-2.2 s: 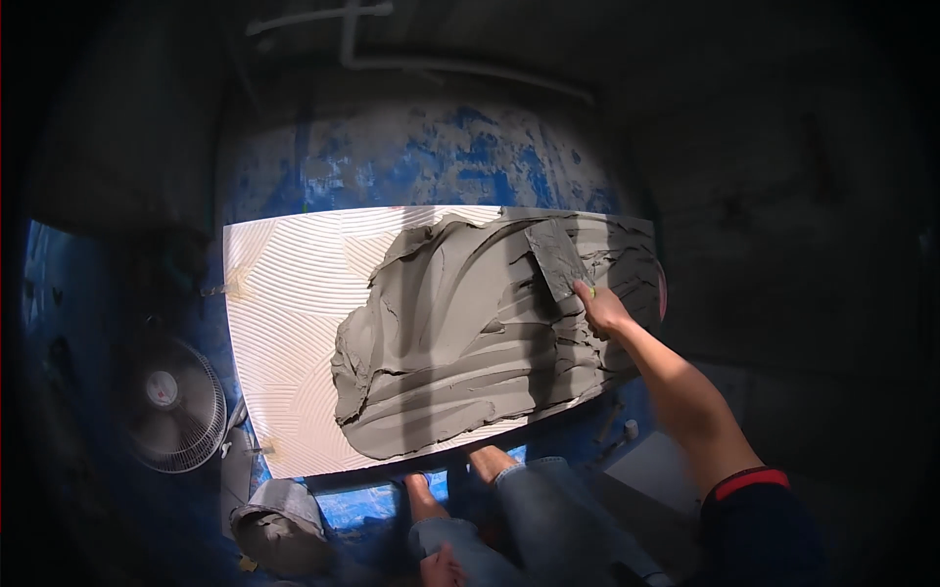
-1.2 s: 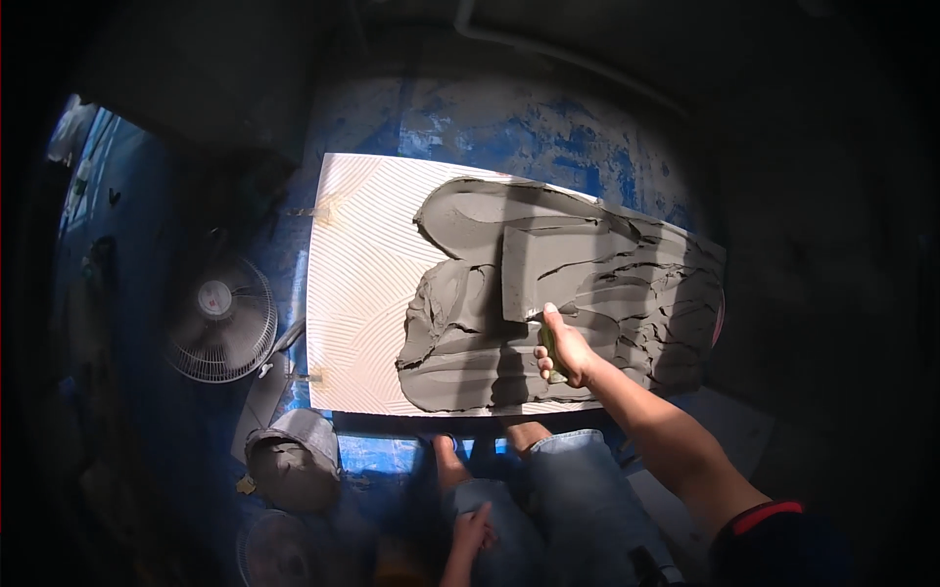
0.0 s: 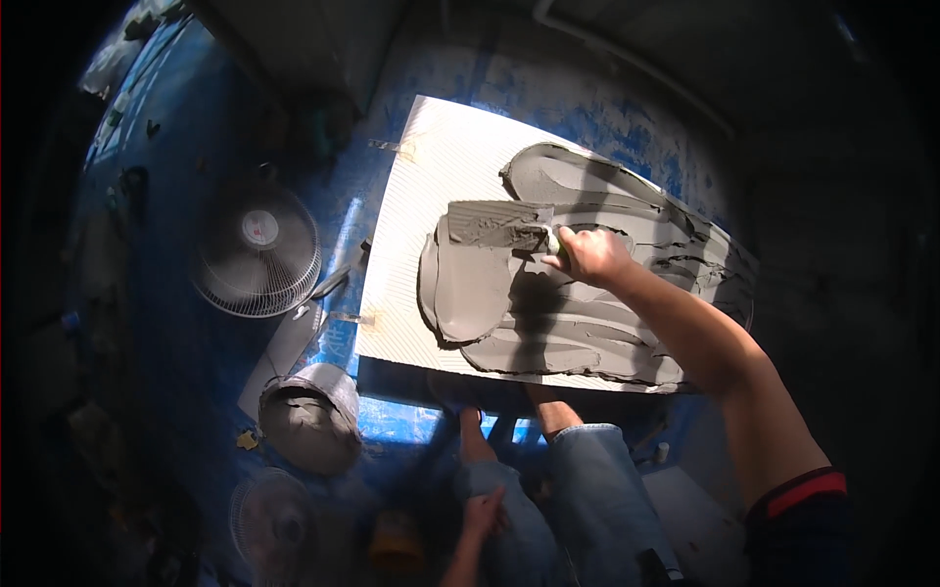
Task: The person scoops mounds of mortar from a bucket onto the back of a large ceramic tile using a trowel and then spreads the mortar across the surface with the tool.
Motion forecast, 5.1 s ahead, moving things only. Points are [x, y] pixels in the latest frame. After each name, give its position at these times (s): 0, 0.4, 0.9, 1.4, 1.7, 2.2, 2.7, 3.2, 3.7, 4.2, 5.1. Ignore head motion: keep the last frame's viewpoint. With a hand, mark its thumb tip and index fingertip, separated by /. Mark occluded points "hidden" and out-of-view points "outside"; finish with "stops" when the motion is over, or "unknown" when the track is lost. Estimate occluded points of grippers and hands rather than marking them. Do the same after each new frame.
metal trowel with green handle: [507, 227] [552, 226] [658, 254] [580, 170] [680, 191] [664, 196] [576, 135] [583, 192] [720, 266] [589, 227] [654, 297]
left hand: [501, 484]/[502, 509] [508, 486]/[509, 509] [510, 483]/[511, 505] [516, 471]/[517, 497] [524, 471]/[525, 496] [524, 482]/[528, 499] [519, 485]/[521, 499] [499, 484]/[500, 501] [489, 476]/[492, 485] [487, 470]/[492, 495] [490, 470]/[485, 497]
right hand: [547, 261]/[572, 245] [589, 257]/[612, 245] [669, 271]/[661, 306] [595, 200]/[601, 218] [684, 214]/[688, 228] [680, 226]/[680, 245] [586, 144]/[586, 163] [592, 237]/[594, 243] [727, 278]/[718, 288] [590, 267]/[591, 279] [660, 324]/[658, 340]

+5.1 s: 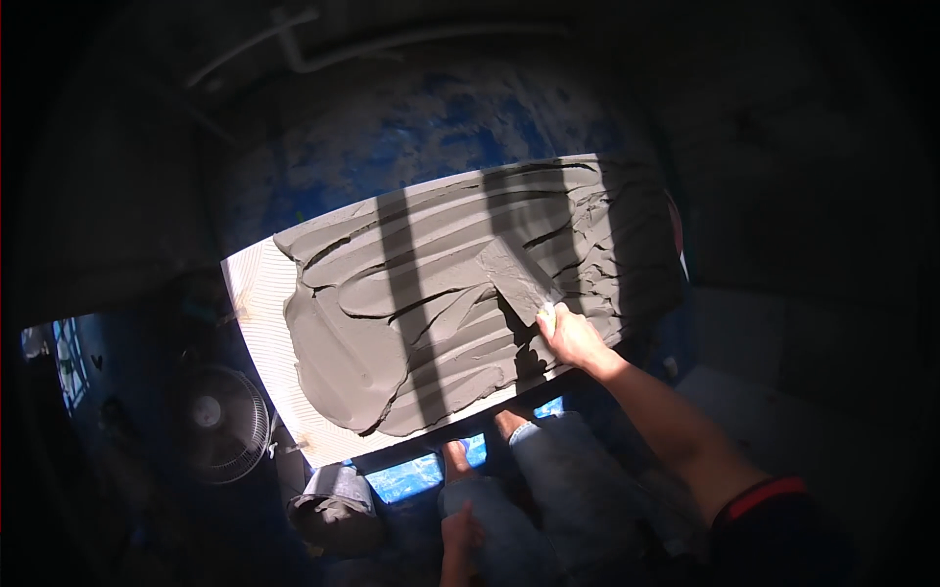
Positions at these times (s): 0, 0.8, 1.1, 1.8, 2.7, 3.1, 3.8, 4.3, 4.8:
metal trowel with green handle: [524, 286] [598, 310] [455, 379] [536, 372] [620, 333] [626, 340] [633, 352] [603, 344] [516, 426]
left hand: [468, 502]/[476, 524] [454, 513]/[457, 534] [450, 517]/[457, 537] [456, 523]/[462, 542] [463, 524]/[466, 544] [480, 522]/[484, 545] [496, 517]/[498, 536] [498, 528]/[500, 548] [500, 534]/[503, 553]
right hand: [540, 314]/[555, 322] [607, 317]/[609, 347] [465, 402]/[467, 428] [551, 389]/[548, 408] [627, 354]/[625, 374] [637, 353]/[626, 368] [641, 386]/[649, 388] [614, 377]/[616, 375] [555, 445]/[558, 436]

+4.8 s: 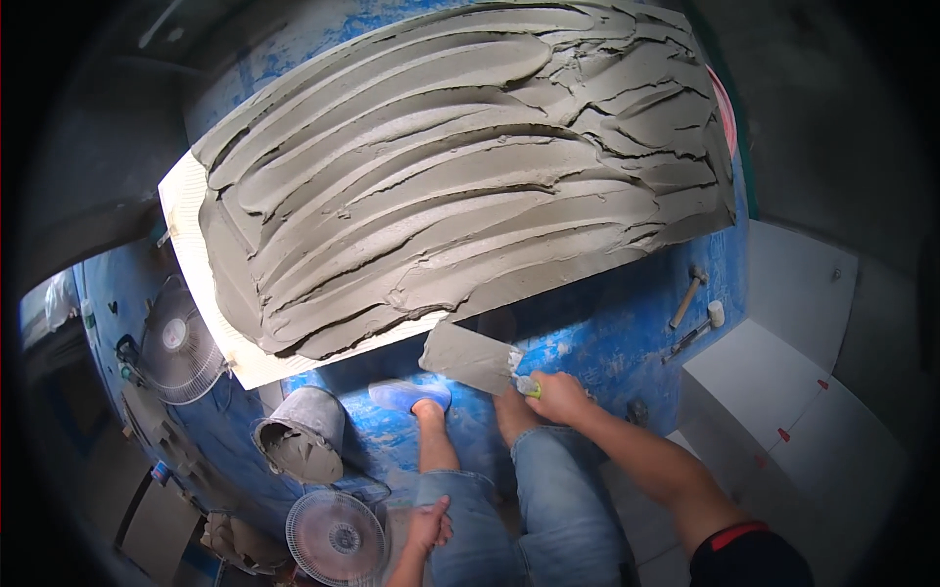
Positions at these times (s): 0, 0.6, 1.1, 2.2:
metal trowel with green handle: [480, 362] [426, 386] [397, 393] [523, 313]
left hand: [446, 498]/[447, 522] [445, 500]/[447, 523] [432, 503]/[436, 525] [413, 502]/[420, 523]
right hand: [530, 396]/[537, 384] [479, 412]/[485, 396] [450, 427]/[454, 412] [530, 361]/[557, 359]

